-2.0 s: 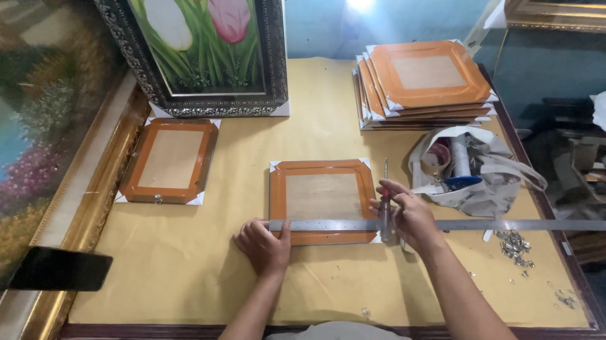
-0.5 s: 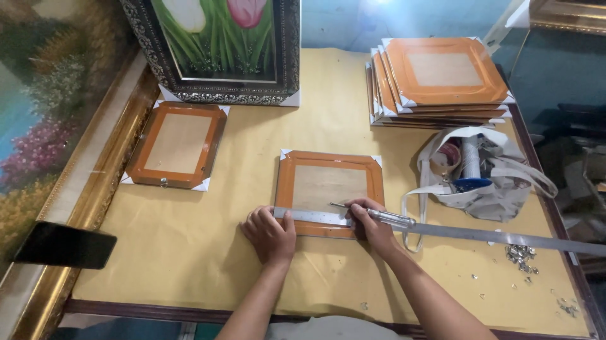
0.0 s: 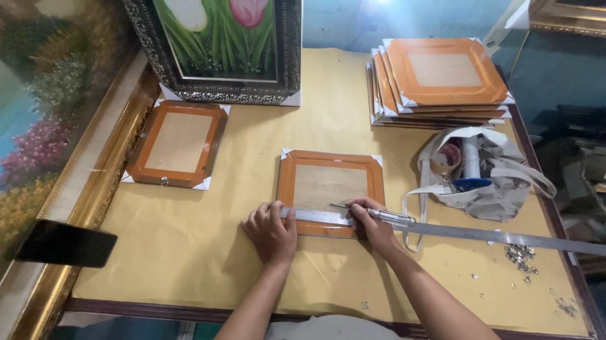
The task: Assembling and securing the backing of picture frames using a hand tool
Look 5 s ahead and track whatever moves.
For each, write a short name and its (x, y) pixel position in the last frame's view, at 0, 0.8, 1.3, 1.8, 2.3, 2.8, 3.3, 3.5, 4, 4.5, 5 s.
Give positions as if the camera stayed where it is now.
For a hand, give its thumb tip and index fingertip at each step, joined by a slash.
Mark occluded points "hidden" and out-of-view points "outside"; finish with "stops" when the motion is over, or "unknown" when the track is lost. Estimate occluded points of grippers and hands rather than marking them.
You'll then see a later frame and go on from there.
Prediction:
screwdriver with clear and red handle: (373, 213) (367, 219) (373, 215) (373, 219) (371, 221) (372, 222) (371, 221) (372, 221) (376, 220) (434, 232) (431, 232)
left hand: (291, 212)/(281, 207) (288, 213)/(277, 213) (288, 215)/(270, 220) (285, 214)/(270, 222) (285, 215)/(270, 222) (286, 215)/(270, 221) (286, 215)/(271, 221) (286, 215)/(271, 221) (286, 215)/(270, 221) (286, 215)/(270, 212) (403, 252)/(405, 216)
right hand: (354, 205)/(348, 205) (345, 211)/(343, 215) (351, 203)/(345, 212) (349, 211)/(353, 222) (352, 208)/(354, 219) (350, 211)/(352, 224) (349, 213)/(352, 225) (350, 213)/(352, 226) (358, 207)/(356, 217) (416, 219)/(417, 214) (420, 227)/(415, 221)

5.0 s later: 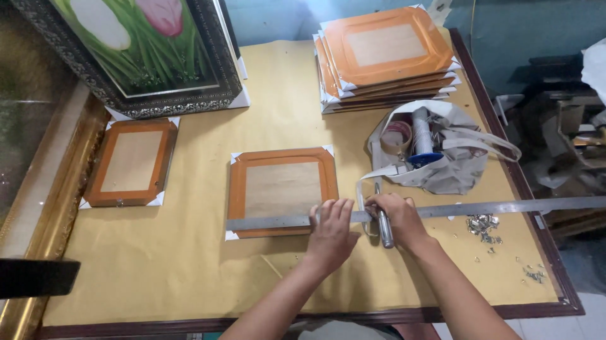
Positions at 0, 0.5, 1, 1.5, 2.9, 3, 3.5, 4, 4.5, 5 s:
long steel ruler: (434, 212) (382, 222) (346, 252) (337, 269) (322, 266) stops
screwdriver with clear and red handle: (382, 214) (397, 228) (301, 262) (298, 274) (511, 244) (511, 243) (549, 260) (569, 270) (539, 261) (493, 245)
small metal hanger clip: hidden hidden hidden hidden hidden hidden (510, 250) (490, 256) (486, 256) (437, 247)
left hand: (357, 239)/(352, 203) (329, 241)/(319, 227) (223, 279)/(223, 264) (224, 282)/(231, 263) (462, 262)/(466, 261) (468, 260)/(473, 259) (500, 250)/(500, 248) (491, 254)/(484, 257) (486, 259)/(484, 257) (435, 248)/(433, 247)
right hand: (369, 212)/(365, 206) (375, 219)/(378, 217) (286, 253)/(302, 259) (300, 264)/(290, 265) (501, 244)/(506, 255) (499, 243)/(506, 254) (524, 252)/(523, 250) (551, 262)/(556, 282) (523, 257)/(523, 262) (475, 237)/(471, 243)

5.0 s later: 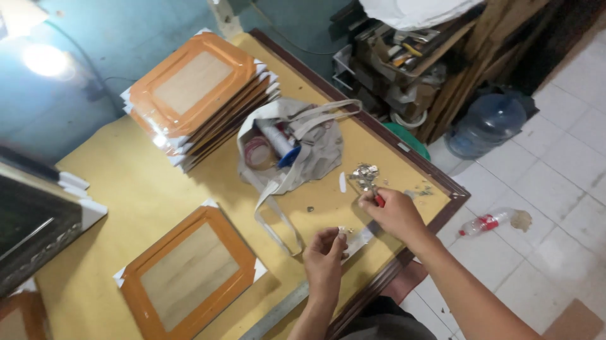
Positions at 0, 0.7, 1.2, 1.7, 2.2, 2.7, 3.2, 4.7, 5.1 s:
screwdriver with clear and red handle: (378, 199) (219, 312) (193, 322) (224, 298) (228, 294) (192, 329) (191, 329) (181, 339) outside
small metal hanger clip: (342, 231) (204, 330) (184, 339) (200, 320) (195, 322) (197, 326) (191, 326) stops
left hand: (340, 234)/(340, 233) (210, 327)/(209, 326) outside/(191, 335) (198, 326)/(199, 318) (190, 329)/(193, 318) (191, 334)/(196, 322) (184, 336)/(190, 323) stops
right hand: (361, 203)/(364, 208) (205, 332)/(205, 332) outside (202, 310)/(221, 306) (234, 305)/(226, 288) (211, 329)/(202, 315) (206, 333)/(199, 319) (187, 338)/(185, 333) outside/(173, 335)

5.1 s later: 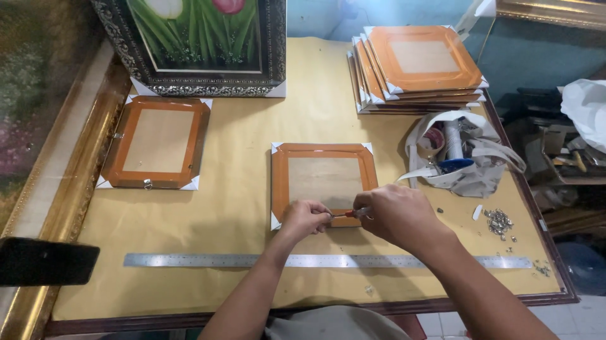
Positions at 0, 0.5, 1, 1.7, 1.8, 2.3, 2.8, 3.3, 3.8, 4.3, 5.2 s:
screwdriver with clear and red handle: (357, 213) (355, 214) (357, 214) (356, 214) (356, 215) (349, 211) (347, 212) (345, 214) (343, 212) (344, 212) (345, 219)
right hand: (369, 217)/(359, 211) (369, 215)/(356, 209) (372, 216)/(358, 211) (371, 217)/(358, 211) (370, 217)/(358, 210) (362, 213)/(348, 210) (354, 210)/(346, 211) (355, 211)/(347, 215) (351, 211)/(343, 215) (351, 209)/(341, 216) (355, 215)/(361, 218)

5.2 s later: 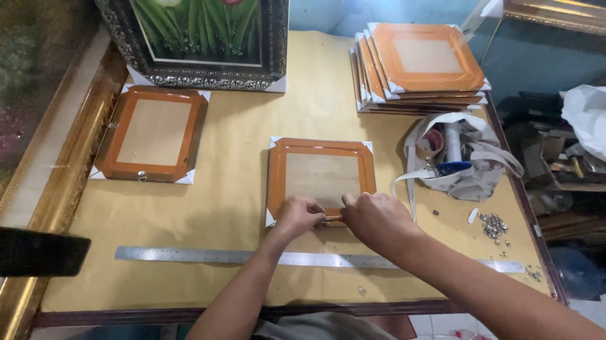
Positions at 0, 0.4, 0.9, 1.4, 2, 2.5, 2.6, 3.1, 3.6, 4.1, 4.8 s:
left hand: (322, 218)/(326, 213) (323, 219)/(327, 214) (320, 217)/(322, 212) (320, 215)/(322, 209) (319, 226)/(323, 216) stops
right hand: (353, 214)/(359, 217) (344, 221)/(345, 227) (362, 226)/(351, 223) (352, 213)/(344, 218) (355, 216)/(352, 221) (353, 215)/(343, 223) (349, 217)/(344, 224) (357, 218)/(351, 220) (354, 224)/(340, 225) (354, 218)/(346, 224) (356, 212)/(359, 217)

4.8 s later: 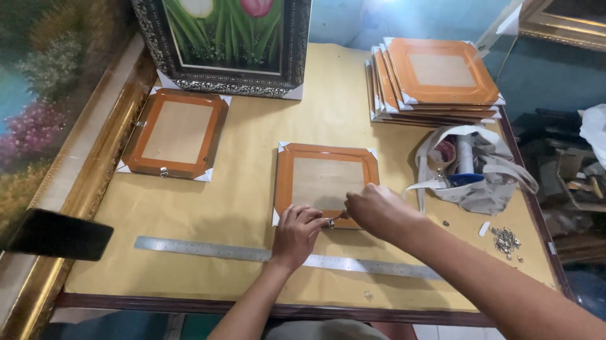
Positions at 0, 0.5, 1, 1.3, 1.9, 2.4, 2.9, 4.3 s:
screwdriver with clear and red handle: (345, 214) (348, 208) (341, 213) (339, 210) (347, 207) (351, 193) (349, 189) (345, 192)
small metal hanger clip: (330, 224) (331, 222) (330, 224) (331, 223) (330, 222) (334, 211) stops
left hand: (319, 228)/(326, 222) (320, 228)/(327, 223) (319, 228)/(327, 221) (319, 226)/(325, 222) (320, 226)/(325, 223) (324, 215)/(329, 214) (321, 214)/(329, 211) (322, 212)/(332, 210)
right hand: (356, 210)/(359, 216) (357, 205)/(355, 207) (346, 211)/(349, 215) (341, 210)/(338, 195) (365, 207)/(350, 208) (364, 185)/(350, 192) (367, 188)/(344, 178) (341, 178)/(359, 184)

